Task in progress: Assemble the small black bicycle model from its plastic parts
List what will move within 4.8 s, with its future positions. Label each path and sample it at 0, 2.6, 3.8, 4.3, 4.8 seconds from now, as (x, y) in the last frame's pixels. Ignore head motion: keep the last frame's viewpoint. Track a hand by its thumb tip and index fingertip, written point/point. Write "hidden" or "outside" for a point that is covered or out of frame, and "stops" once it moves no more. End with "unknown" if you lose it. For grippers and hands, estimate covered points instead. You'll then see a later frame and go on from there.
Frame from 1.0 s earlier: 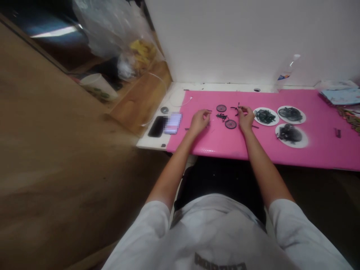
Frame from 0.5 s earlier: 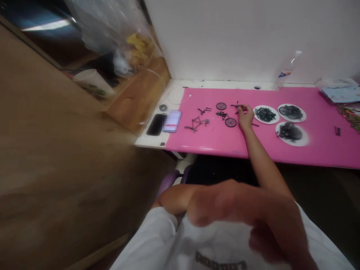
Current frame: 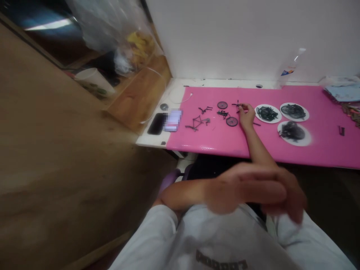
small black handlebar piece: (237, 104) (236, 106) (223, 123) (223, 125) (222, 126)
right hand: (240, 106)/(240, 105) (237, 108)/(236, 107) (225, 125)/(224, 122) (223, 128)/(222, 125) (222, 129)/(222, 125)

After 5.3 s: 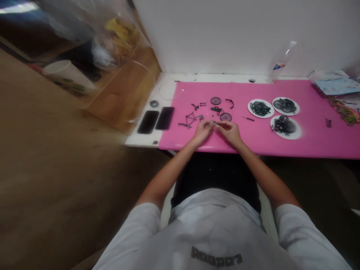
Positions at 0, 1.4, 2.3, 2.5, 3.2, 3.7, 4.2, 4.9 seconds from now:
right hand: (215, 126)/(215, 122) (215, 126)/(215, 123) (215, 126)/(215, 122) (215, 126)/(215, 123) (215, 126)/(215, 123) (215, 126)/(215, 123) (215, 126)/(215, 123) (230, 120)/(230, 118)

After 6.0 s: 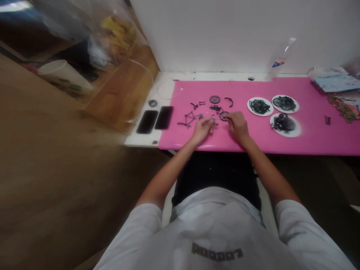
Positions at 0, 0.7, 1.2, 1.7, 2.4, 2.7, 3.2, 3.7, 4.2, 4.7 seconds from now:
small black-handled screwdriver: (226, 118) (224, 120) (224, 121) (224, 121) (224, 125) stops
left hand: (215, 118)/(214, 122) (215, 120)/(215, 120) (216, 120)/(216, 121) (216, 121)/(215, 121) (218, 124)/(213, 124) (217, 123)/(213, 124) (213, 125)/(213, 125) (213, 124)/(213, 123) (213, 124)/(214, 124) (217, 125)/(217, 119)
right hand: (226, 119)/(223, 118) (225, 121)/(221, 120) (224, 121)/(221, 121) (223, 121)/(221, 122) (223, 123)/(225, 128) (221, 125)/(221, 126) (219, 126)/(222, 130) (220, 127)/(220, 127) (220, 126)/(223, 133) (219, 126)/(217, 124)

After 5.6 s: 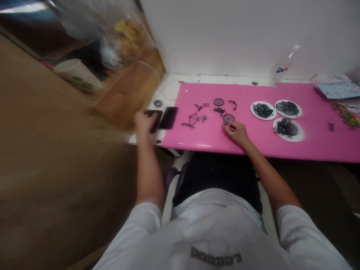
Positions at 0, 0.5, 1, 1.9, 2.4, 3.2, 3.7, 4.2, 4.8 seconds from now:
small black handlebar piece: (225, 124) (225, 125) (225, 125) (221, 125) (216, 123) stops
left hand: (158, 114)/(153, 111) (161, 120)/(149, 111) (161, 119)/(147, 110) (221, 130)/(222, 123) (218, 126)/(218, 123) (219, 126)/(219, 124) (219, 126)/(219, 124) (218, 126)/(219, 125) (216, 127)/(218, 127)

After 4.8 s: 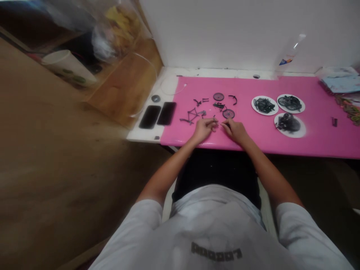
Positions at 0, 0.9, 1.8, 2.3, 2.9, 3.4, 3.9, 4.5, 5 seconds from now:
left hand: (215, 123)/(217, 122) (213, 124)/(218, 123) (210, 120)/(218, 117) (209, 121)/(218, 120) (213, 121)/(218, 120) (209, 123)/(219, 120) (210, 121)/(217, 119) (211, 120)/(219, 114) (209, 121)/(218, 118)
right hand: (221, 124)/(222, 124) (220, 127)/(220, 126) (218, 123)/(219, 128) (219, 119)/(219, 127) (217, 125)/(220, 129) (219, 120)/(221, 128) (217, 125)/(218, 129) (221, 118)/(220, 125) (219, 119)/(218, 130)

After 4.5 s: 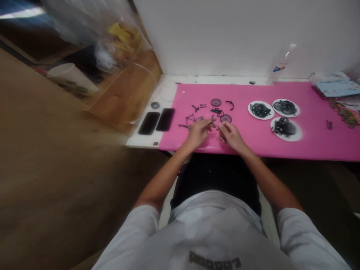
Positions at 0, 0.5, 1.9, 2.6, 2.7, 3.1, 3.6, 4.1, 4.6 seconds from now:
right hand: (217, 123)/(217, 131) (216, 125)/(215, 135) (216, 127)/(215, 135) (216, 131)/(216, 136) (216, 129)/(215, 137) (217, 125)/(218, 132) (214, 132)/(216, 136) (216, 127)/(218, 136) (216, 130)/(218, 132)

